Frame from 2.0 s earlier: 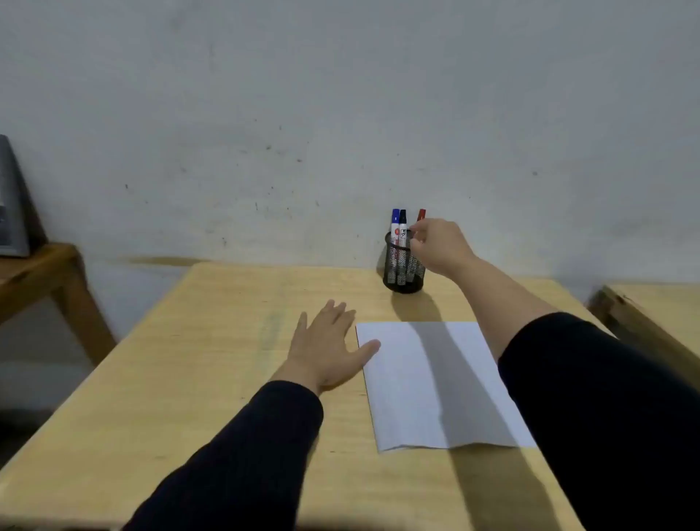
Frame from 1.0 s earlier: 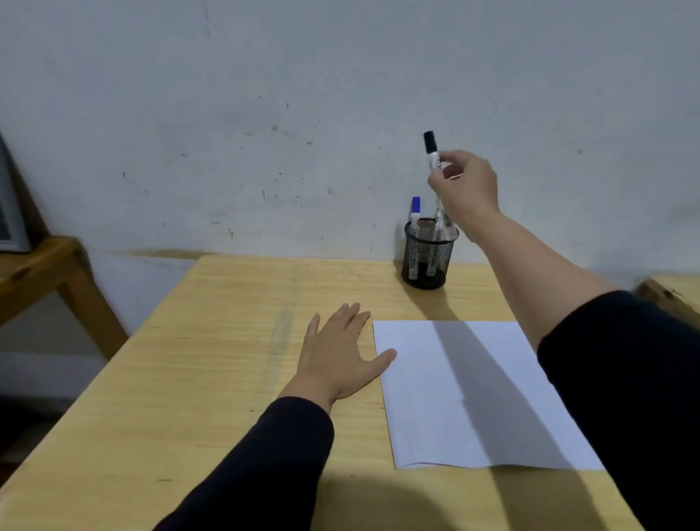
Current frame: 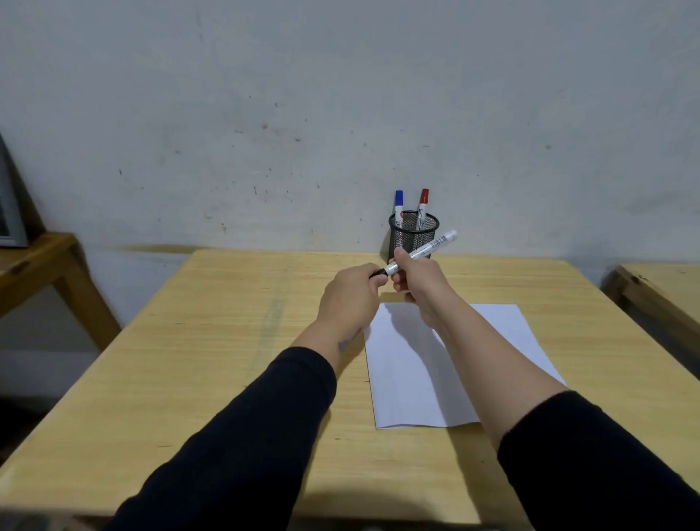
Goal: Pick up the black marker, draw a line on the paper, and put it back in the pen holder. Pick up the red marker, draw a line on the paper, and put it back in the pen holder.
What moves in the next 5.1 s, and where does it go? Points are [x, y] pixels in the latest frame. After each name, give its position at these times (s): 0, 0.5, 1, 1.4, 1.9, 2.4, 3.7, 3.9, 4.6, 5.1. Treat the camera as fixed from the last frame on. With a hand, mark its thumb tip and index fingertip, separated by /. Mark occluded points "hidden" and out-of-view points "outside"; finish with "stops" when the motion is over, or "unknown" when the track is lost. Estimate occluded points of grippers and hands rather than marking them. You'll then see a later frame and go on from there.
black marker: [413, 255] [415, 254] [401, 271] [396, 270] [418, 255] [441, 222] [448, 188] [453, 158] [429, 214] [411, 220]
red marker: [420, 221] [420, 221] [420, 221] [420, 221] [420, 221] [420, 221] [420, 221] [420, 221] [420, 221] [436, 142]
black marker cap: [377, 274] [350, 297] [344, 304] [344, 304] [342, 304] [378, 243] [425, 171] [464, 125] [431, 194] [420, 195]
red marker cap: [424, 196] [424, 196] [424, 196] [424, 196] [424, 196] [424, 196] [424, 196] [424, 196] [424, 196] [447, 107]
left hand: [377, 271]/[383, 284] [353, 294]/[355, 300] [366, 313]/[343, 282] [367, 313]/[345, 282] [343, 302]/[345, 292] [382, 252]/[389, 241] [418, 208]/[401, 190] [424, 225]/[391, 196] [432, 237]/[405, 213] [430, 238]/[405, 212]
right hand: [397, 249]/[390, 265] [392, 254]/[387, 270] [380, 280]/[379, 291] [374, 280]/[376, 292] [394, 259]/[390, 268] [414, 222]/[403, 235] [440, 184]/[440, 182] [452, 148]/[455, 148] [417, 212]/[423, 213] [437, 132]/[439, 127]

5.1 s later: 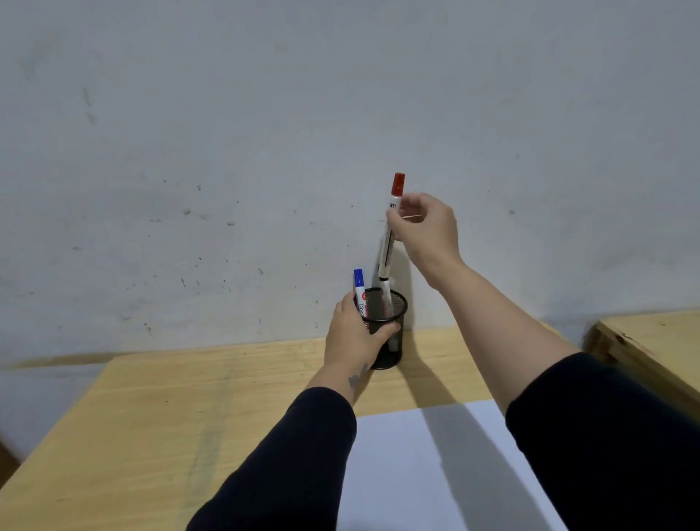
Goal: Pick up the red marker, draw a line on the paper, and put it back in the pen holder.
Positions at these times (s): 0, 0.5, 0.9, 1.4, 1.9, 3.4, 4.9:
red marker: [390, 224] [429, 312] [399, 342] [399, 357] [384, 367] [399, 366] [396, 300]
red marker cap: [398, 184] [402, 279] [355, 337] [352, 374] [312, 427] [311, 409] [359, 301]
left hand: [398, 325]/[366, 293] [389, 301]/[373, 256] [348, 332]/[353, 329] [347, 369]/[354, 368] [319, 426]/[321, 426] [309, 409]/[314, 401] [363, 305]/[353, 278]
right hand: [390, 210]/[391, 203] [415, 300]/[408, 294] [401, 327]/[395, 322] [376, 347]/[366, 373] [356, 367]/[356, 383] [352, 362]/[354, 369] [400, 299]/[389, 292]

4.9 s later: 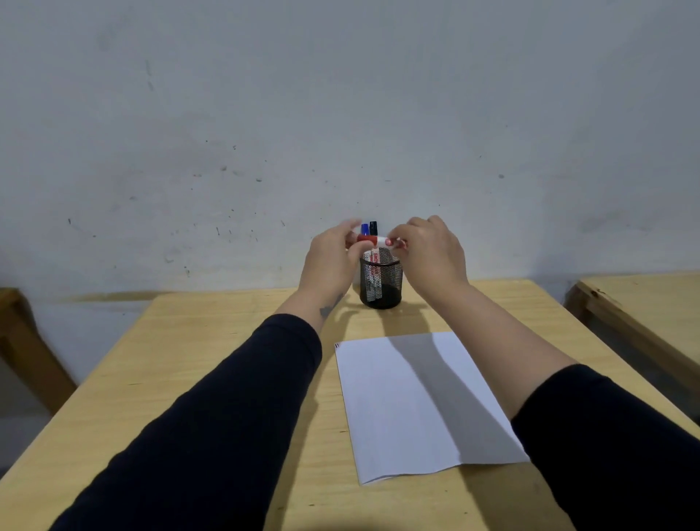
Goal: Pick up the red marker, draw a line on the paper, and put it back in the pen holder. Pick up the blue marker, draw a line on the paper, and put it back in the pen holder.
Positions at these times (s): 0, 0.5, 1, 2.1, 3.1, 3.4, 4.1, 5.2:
red marker: [397, 243] [391, 228] hidden [389, 256] stops
blue marker: [367, 261] [367, 261] [367, 254] [407, 241] [379, 293] [401, 287] [380, 314] [400, 291]
red marker cap: [366, 241] [396, 200] hidden [388, 227] stops
blue marker cap: [364, 229] [364, 229] [365, 230] [379, 228] [344, 305] [320, 337] [327, 346] [323, 344]
left hand: [369, 242]/[362, 223] [399, 272]/[372, 248] [391, 273]/[370, 249] [370, 237]/[373, 200] [343, 307]/[348, 324] [321, 339]/[325, 346] [348, 353]/[321, 323] [325, 346]/[329, 338]
right hand: [400, 240]/[391, 236] [392, 221]/[392, 218] [377, 241]/[376, 237] [405, 244]/[395, 234] [368, 289]/[361, 303] [387, 284]/[383, 296] [359, 318]/[357, 337] [372, 296]/[367, 299]

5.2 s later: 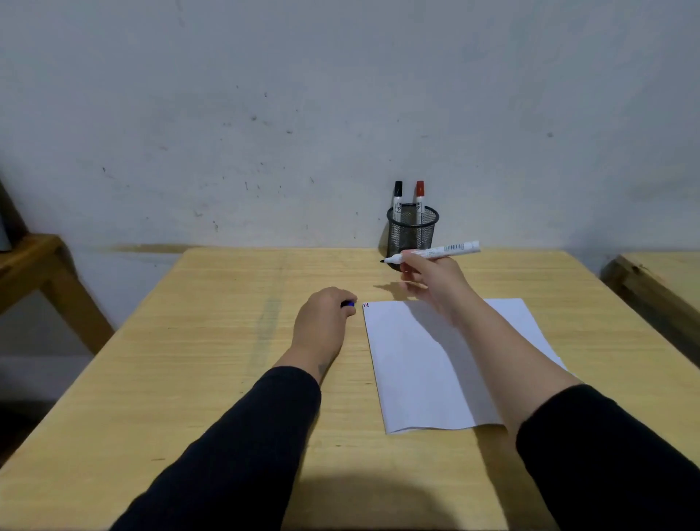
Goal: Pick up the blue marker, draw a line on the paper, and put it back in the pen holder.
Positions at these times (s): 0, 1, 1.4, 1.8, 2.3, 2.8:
blue marker: [431, 253] [456, 216] [437, 217] [431, 202] [413, 199] [406, 214]
blue marker cap: [348, 303] hidden hidden [397, 192] [416, 169] [406, 188]
left hand: [350, 305]/[355, 298] [411, 236]/[412, 232] [396, 232]/[399, 228] [404, 204]/[388, 179] [421, 240]/[402, 210] [421, 235]/[392, 202]
right hand: [401, 258]/[396, 260] [427, 228]/[426, 225] [418, 234]/[422, 249] [434, 194]/[429, 191] [412, 186]/[413, 197] [419, 202]/[414, 202]

